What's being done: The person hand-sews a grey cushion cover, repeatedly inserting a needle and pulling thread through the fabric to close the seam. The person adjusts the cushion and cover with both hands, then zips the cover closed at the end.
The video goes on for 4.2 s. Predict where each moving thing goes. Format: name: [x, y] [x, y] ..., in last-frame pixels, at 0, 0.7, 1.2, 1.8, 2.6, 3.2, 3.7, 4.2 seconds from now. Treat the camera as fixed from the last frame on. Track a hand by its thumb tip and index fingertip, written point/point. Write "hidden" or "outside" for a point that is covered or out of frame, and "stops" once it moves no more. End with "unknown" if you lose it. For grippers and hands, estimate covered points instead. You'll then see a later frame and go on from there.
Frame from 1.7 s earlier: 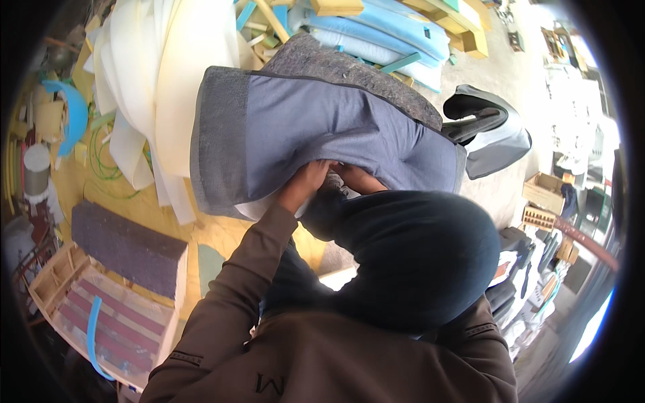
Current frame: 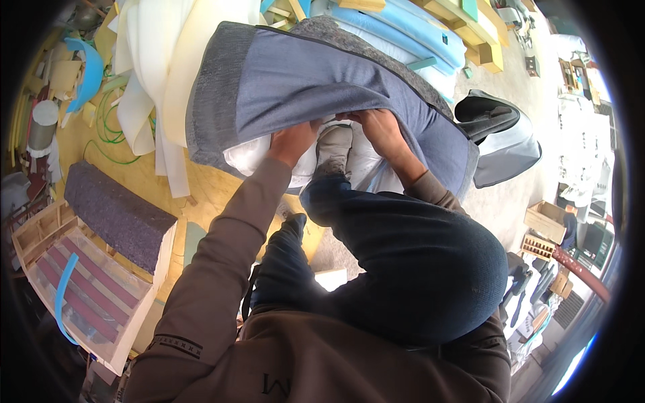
grey-blue cushion with zippered cover: [324, 93] [332, 85] [329, 90] [327, 87] [327, 92] [322, 97] [316, 102] [309, 101]
left hand: [320, 120]/[313, 103] [311, 110]/[316, 95] [309, 132]/[316, 121] [303, 124]/[316, 111] [304, 130]/[311, 109] [304, 132]/[309, 110] [300, 129]/[301, 109] [327, 153]/[327, 152]
right hand: [353, 108]/[339, 106] [349, 94]/[338, 98] [345, 96]/[334, 98] [345, 104]/[333, 100] [342, 105]/[332, 107] [342, 119]/[332, 115] [329, 149]/[321, 158] [332, 155]/[328, 167]

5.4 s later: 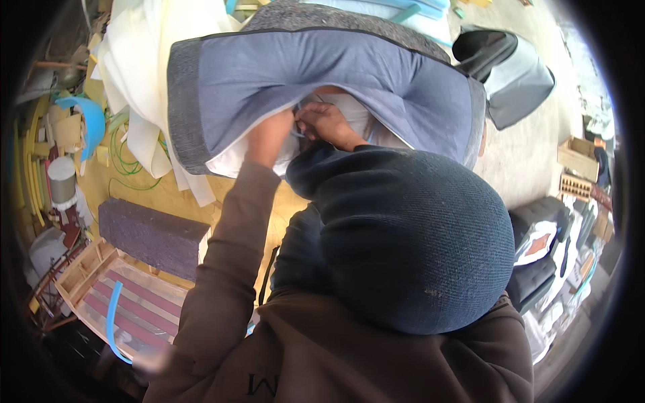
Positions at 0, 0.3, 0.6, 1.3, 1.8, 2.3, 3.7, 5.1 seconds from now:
grey-blue cushion with zippered cover: [324, 81] [330, 85] [321, 87] [305, 80] [294, 80] stops
light blue fabric tie strip: [298, 119] [297, 122] [303, 123] [314, 126] [310, 106] hidden [309, 99] [327, 107]
left hand: [291, 98]/[286, 93] [291, 95]/[284, 87] [292, 100]/[289, 98] [298, 106]/[290, 100] [299, 99]/[296, 99] [302, 95]/[301, 100] stops
right hand: [300, 115]/[297, 121] [297, 116]/[296, 124] [294, 124]/[295, 129] [309, 99]/[312, 106] [309, 96]/[312, 102] [310, 93]/[313, 98] [310, 96]/[314, 99] [322, 91]/[322, 89]

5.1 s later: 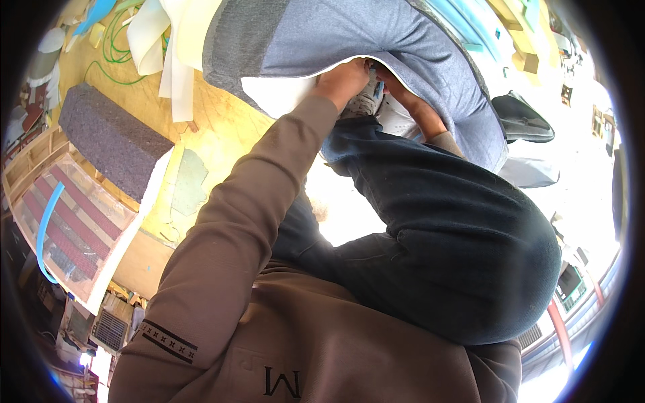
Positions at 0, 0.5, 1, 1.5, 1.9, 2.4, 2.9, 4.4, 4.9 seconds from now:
grey-blue cushion with zippered cover: [358, 42] [358, 42] [358, 43] [359, 45] [358, 45] [359, 46] [360, 44] [360, 33] [359, 29]
light blue fabric tie strip: [377, 86] [374, 71] [378, 83] [374, 76] stops
right hand: [378, 68]/[377, 66] [376, 76]/[374, 79] [379, 70]/[371, 73] [383, 75]/[374, 81] [384, 81]/[375, 89] [379, 79]/[374, 87] [373, 82]/[374, 83] [383, 48]/[375, 44] [382, 49]/[380, 40]

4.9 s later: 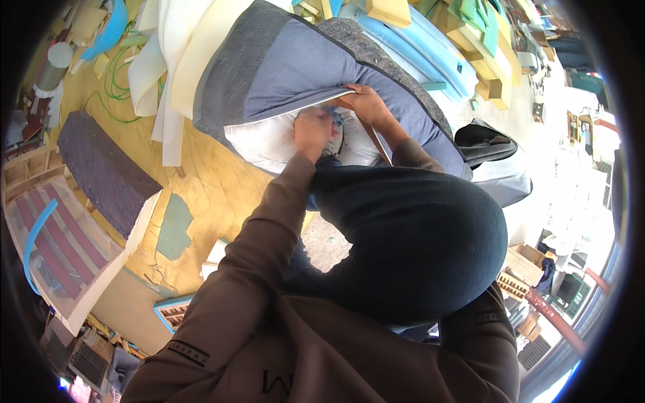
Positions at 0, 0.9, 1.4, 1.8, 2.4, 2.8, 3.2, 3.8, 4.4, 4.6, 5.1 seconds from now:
grey-blue cushion with zippered cover: [322, 81] [319, 90] [319, 89] [320, 89] [319, 92] [319, 94] [321, 91] [317, 95] stops
light blue fabric tie strip: [334, 118] [329, 122] [332, 120] [328, 121] [329, 130] [328, 133] [330, 126] [327, 135] [328, 130] [328, 130] hidden
left hand: [329, 115]/[330, 116] [322, 125]/[318, 125] [326, 120]/[325, 118] [322, 123]/[319, 121] [324, 132]/[318, 128] [317, 130]/[315, 127] [321, 124]/[319, 120] [318, 131]/[320, 136] [322, 129]/[318, 138] stops
right hand: [342, 97]/[342, 90] [335, 105]/[340, 99] [335, 103]/[335, 101] [336, 106]/[337, 101] [334, 109]/[331, 109] [333, 111]/[332, 110] [332, 108]/[331, 107] [333, 113]/[329, 114] [333, 109]/[327, 112] [333, 111]/[328, 113] [333, 115]/[328, 114]

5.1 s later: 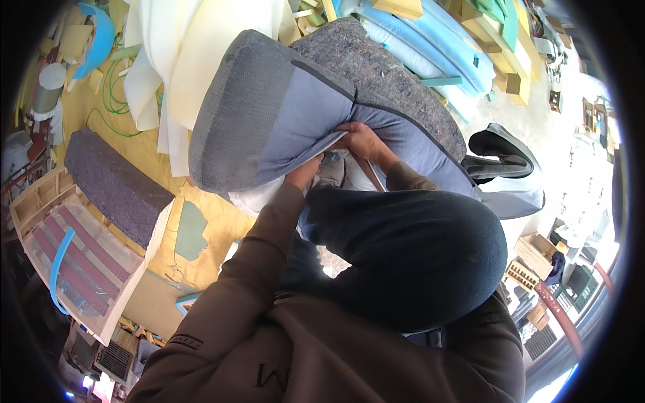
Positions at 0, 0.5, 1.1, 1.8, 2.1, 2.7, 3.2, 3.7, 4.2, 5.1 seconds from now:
grey-blue cushion with zippered cover: [317, 119] [317, 119] [320, 125] [329, 133] [329, 133] [330, 133] [332, 133] [336, 138] [343, 161] [348, 165]
light blue fabric tie strip: hidden hidden hidden hidden hidden hidden [312, 167] [314, 165] [330, 203] [315, 173]
left hand: [324, 150]/[322, 161] [321, 141]/[320, 153] [320, 133]/[321, 144] [316, 129]/[317, 140] [313, 129]/[315, 139] [315, 130]/[317, 140] [316, 131]/[318, 141] [315, 132]/[315, 143] [303, 172]/[304, 161] [315, 207]/[319, 194]
right hand: [335, 138]/[330, 134] [350, 177]/[343, 168] [337, 160]/[338, 150] [330, 155]/[332, 149] [327, 148]/[327, 142] [327, 154]/[330, 146] [324, 194]/[329, 192] [306, 205]/[308, 204] [333, 222]/[323, 234] [338, 238]/[326, 235]

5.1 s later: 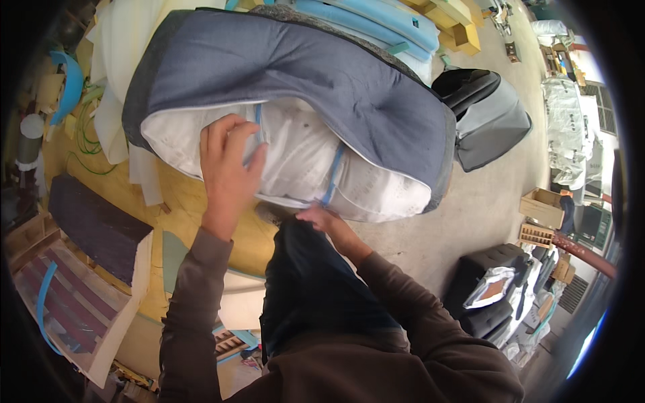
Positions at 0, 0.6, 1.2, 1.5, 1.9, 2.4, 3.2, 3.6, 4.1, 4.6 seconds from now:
grey-blue cushion with zippered cover: [292, 106] [303, 99] [345, 102] [359, 107] [377, 117] [382, 117] [365, 101] [378, 117] [370, 120] [369, 116]
light blue fabric tie strip: [259, 123] [220, 164] [249, 149] [290, 162] [316, 169] [329, 184] hidden hidden hidden hidden
left hand: [258, 144]/[255, 120] [248, 110]/[256, 99] [352, 99]/[343, 94] [377, 112]/[379, 105] [410, 127]/[394, 114] [404, 171]/[392, 159] [382, 185]/[373, 172] [376, 184]/[366, 172] [367, 183]/[359, 172] [364, 178]/[357, 169]
right hand: [313, 209]/[300, 213] [312, 203]/[308, 195] [315, 188]/[311, 182] [337, 190]/[343, 186] [390, 135]/[412, 140] [371, 129]/[385, 128] [336, 138]/[337, 136] [378, 188]/[375, 175] [390, 185]/[386, 178] [387, 184]/[386, 183]

